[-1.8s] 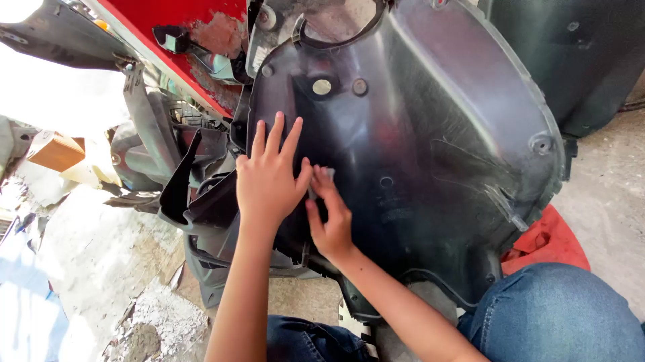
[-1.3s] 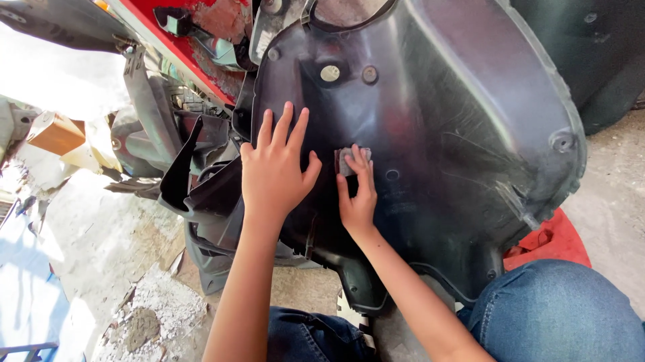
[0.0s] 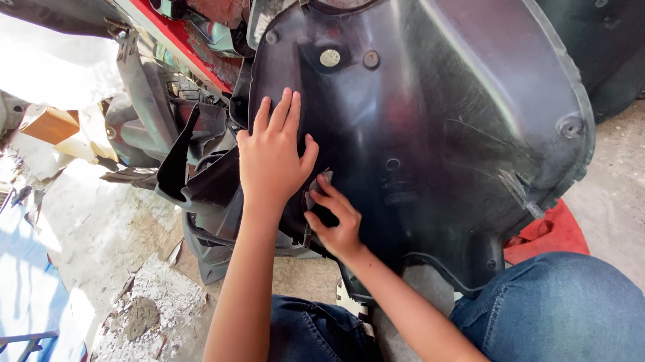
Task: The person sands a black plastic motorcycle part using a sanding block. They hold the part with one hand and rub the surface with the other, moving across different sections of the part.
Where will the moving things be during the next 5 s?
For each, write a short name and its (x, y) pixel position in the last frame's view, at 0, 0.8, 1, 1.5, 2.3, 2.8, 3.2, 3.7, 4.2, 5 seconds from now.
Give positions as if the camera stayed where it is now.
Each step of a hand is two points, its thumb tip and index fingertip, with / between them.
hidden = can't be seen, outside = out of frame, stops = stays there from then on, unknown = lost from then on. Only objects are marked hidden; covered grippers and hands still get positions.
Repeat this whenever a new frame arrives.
small grey sanding block: (319, 188) (342, 188) (334, 196) (335, 201) (351, 205) (327, 215) (332, 209) (343, 195) (405, 164) (409, 153)
left hand: (306, 138)/(292, 95) (308, 140)/(293, 96) (308, 138)/(293, 96) (307, 138)/(292, 96) (305, 139)/(290, 96) (305, 139)/(290, 97) (305, 139)/(292, 101) (305, 142)/(293, 104) (309, 144)/(297, 106) (316, 144)/(300, 109)
right hand: (311, 209)/(317, 191) (340, 204)/(340, 188) (329, 216)/(334, 193) (343, 215)/(335, 199) (348, 218)/(339, 203) (336, 232)/(326, 213) (340, 223)/(331, 205) (348, 213)/(337, 200) (398, 185)/(388, 160) (408, 172)/(396, 149)

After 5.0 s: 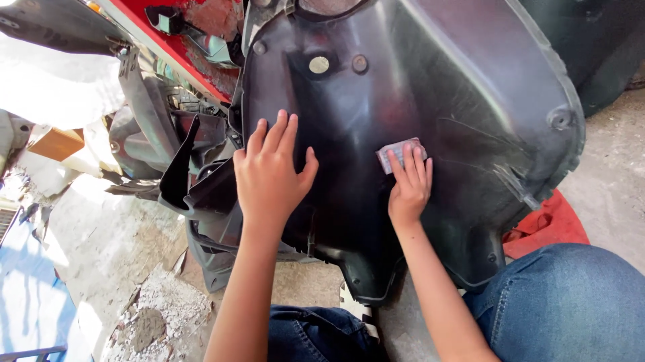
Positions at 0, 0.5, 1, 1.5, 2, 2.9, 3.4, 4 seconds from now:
small grey sanding block: (400, 155) (363, 173) (358, 173) (353, 162) (382, 143) (349, 169) (374, 170) (374, 178)
right hand: (400, 174)/(387, 151) (351, 193)/(354, 174) (344, 191)/(349, 169) (344, 181)/(348, 158) (360, 162)/(365, 140) (359, 181)/(343, 161) (375, 189)/(358, 169) (388, 196)/(375, 171)

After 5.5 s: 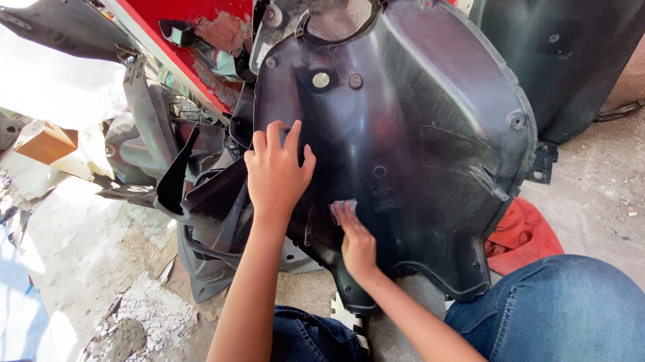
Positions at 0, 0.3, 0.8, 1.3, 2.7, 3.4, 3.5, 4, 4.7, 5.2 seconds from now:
black plastic motorcycle leg shield panel: (384, 150) (383, 149) (382, 150) (382, 150) (382, 150) (383, 155) (383, 156) (380, 152) (362, 170) (361, 168)
small grey sanding block: (343, 210) (345, 213) (341, 219) (319, 235) (334, 210) (324, 228) (323, 228) (322, 228) (470, 187) (438, 176)
left hand: (305, 149)/(295, 124) (304, 149)/(294, 124) (304, 147)/(293, 124) (301, 145)/(291, 124) (303, 146)/(292, 125) (299, 152)/(286, 115) (281, 148)/(232, 116) (286, 178)/(285, 180) (269, 172)/(278, 168) (275, 201)/(276, 196)
right hand: (348, 230)/(334, 206) (350, 233)/(337, 210) (346, 241)/(333, 216) (330, 250)/(317, 228) (342, 226)/(329, 205) (304, 253)/(319, 224) (304, 253)/(320, 223) (302, 251)/(318, 222) (473, 191)/(484, 180) (443, 177)/(451, 175)

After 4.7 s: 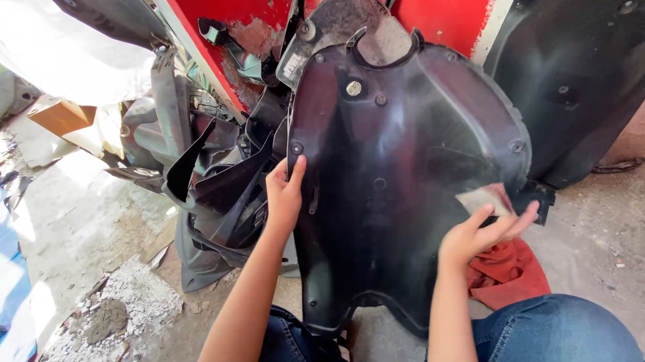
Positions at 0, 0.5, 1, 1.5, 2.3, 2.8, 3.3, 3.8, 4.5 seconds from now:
black plastic motorcycle leg shield panel: (388, 171) (381, 172) (401, 159) (374, 207) (383, 232) (373, 232) (373, 241) (370, 226) (390, 215)
small grey sanding block: (486, 201) (454, 189) (477, 198) (451, 251) (456, 274) (430, 252) (442, 224) (410, 129) (376, 174)
left hand: (301, 159)/(309, 158) (294, 192)/(294, 189) (306, 191)/(300, 180) (335, 164)/(342, 132) (346, 192)/(352, 167) (345, 192)/(354, 167) (347, 198)/(357, 170) (318, 215)/(327, 194) (328, 206)/(325, 185)
right hand: (489, 205)/(500, 197) (459, 191)/(467, 191) (481, 200)/(486, 197) (460, 253)/(462, 251) (461, 273)/(466, 282) (435, 252)/(449, 249) (448, 225)/(453, 221) (419, 127)/(413, 119) (372, 187)/(366, 175)

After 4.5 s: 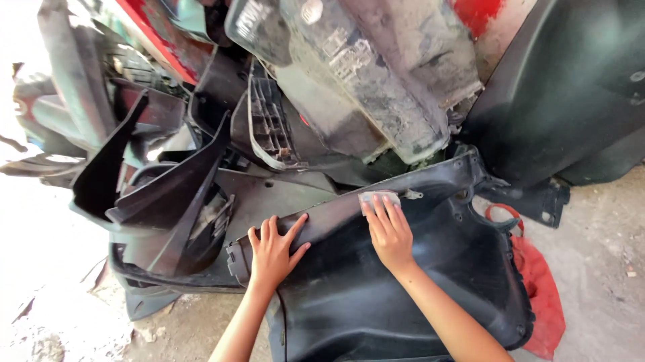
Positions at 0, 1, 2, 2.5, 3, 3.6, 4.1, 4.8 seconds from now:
black plastic motorcycle leg shield panel: (398, 266) (392, 248) (391, 240) stops
small grey sanding block: (379, 201) (372, 183) (380, 167) (348, 188) (373, 173) (355, 183) (366, 176) (371, 171)
left hand: (307, 243)/(303, 212) (292, 241)/(286, 218) (306, 231)/(310, 190) stops
right hand: (372, 218)/(365, 203) (356, 207)/(357, 188) (363, 182)/(369, 165) (338, 210)/(333, 194) (356, 188)/(357, 171) (339, 202)/(337, 187) (347, 196)/(349, 179) (353, 188)/(357, 168)

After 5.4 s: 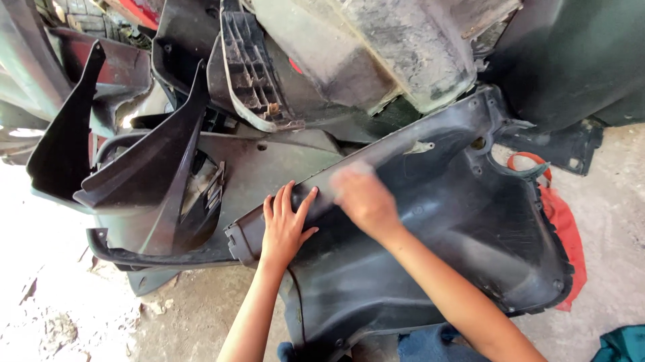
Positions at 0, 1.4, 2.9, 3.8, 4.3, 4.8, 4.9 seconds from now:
small grey sanding block: (350, 177) (341, 190) (336, 187) (353, 190) (366, 161) (332, 194) (309, 215)
left hand: (314, 229)/(313, 187) (315, 230)/(309, 185) (316, 227)/(308, 183) (317, 228)/(305, 183) (317, 226)/(306, 182) (302, 236)/(264, 191) (298, 236)/(266, 193)
right hand: (339, 200)/(336, 184) (335, 210)/(333, 189) (328, 208)/(325, 188) (348, 206)/(340, 196) (351, 179)/(349, 160) (336, 210)/(321, 191) (319, 232)/(301, 214)

